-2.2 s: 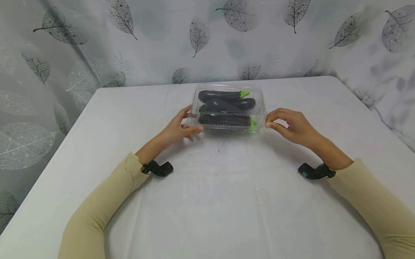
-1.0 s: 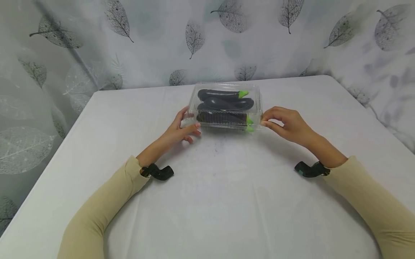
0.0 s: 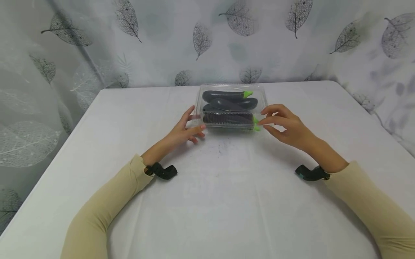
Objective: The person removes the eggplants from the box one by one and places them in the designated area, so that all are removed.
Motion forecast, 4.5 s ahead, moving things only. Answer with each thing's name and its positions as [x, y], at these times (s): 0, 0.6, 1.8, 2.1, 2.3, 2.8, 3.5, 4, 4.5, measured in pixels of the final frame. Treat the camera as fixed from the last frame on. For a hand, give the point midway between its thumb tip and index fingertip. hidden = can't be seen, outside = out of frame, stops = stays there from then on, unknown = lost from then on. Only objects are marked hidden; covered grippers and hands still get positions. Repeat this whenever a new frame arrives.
right hand: [264, 127] [254, 124] [239, 119] [234, 118] [232, 118] [226, 117] [221, 118] [217, 117] [216, 120]

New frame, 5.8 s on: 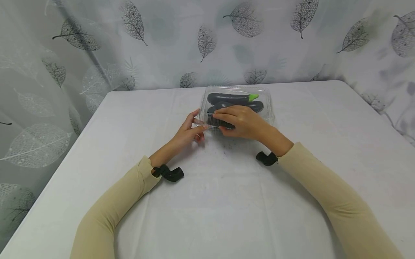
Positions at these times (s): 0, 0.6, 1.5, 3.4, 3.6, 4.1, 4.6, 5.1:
right hand: [219, 122] [216, 119] [216, 119] [217, 116] [218, 109] [220, 99] [225, 89] [246, 79]

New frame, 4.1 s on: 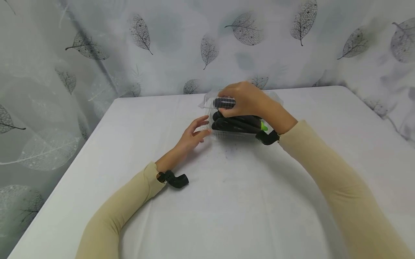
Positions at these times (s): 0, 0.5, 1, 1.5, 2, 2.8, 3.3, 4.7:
right hand: [221, 104] [227, 94] [246, 84] [261, 74] [268, 71] [266, 84] [260, 94] [250, 118]

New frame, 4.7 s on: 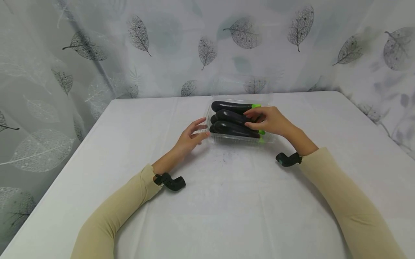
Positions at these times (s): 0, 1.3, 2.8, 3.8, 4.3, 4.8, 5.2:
dark purple eggplant: [235, 118] [236, 115] [243, 101] [264, 97] [278, 99] [290, 104] [295, 110]
right hand: [248, 121] [248, 120] [256, 107] [279, 104] [293, 105] [303, 110] [308, 114]

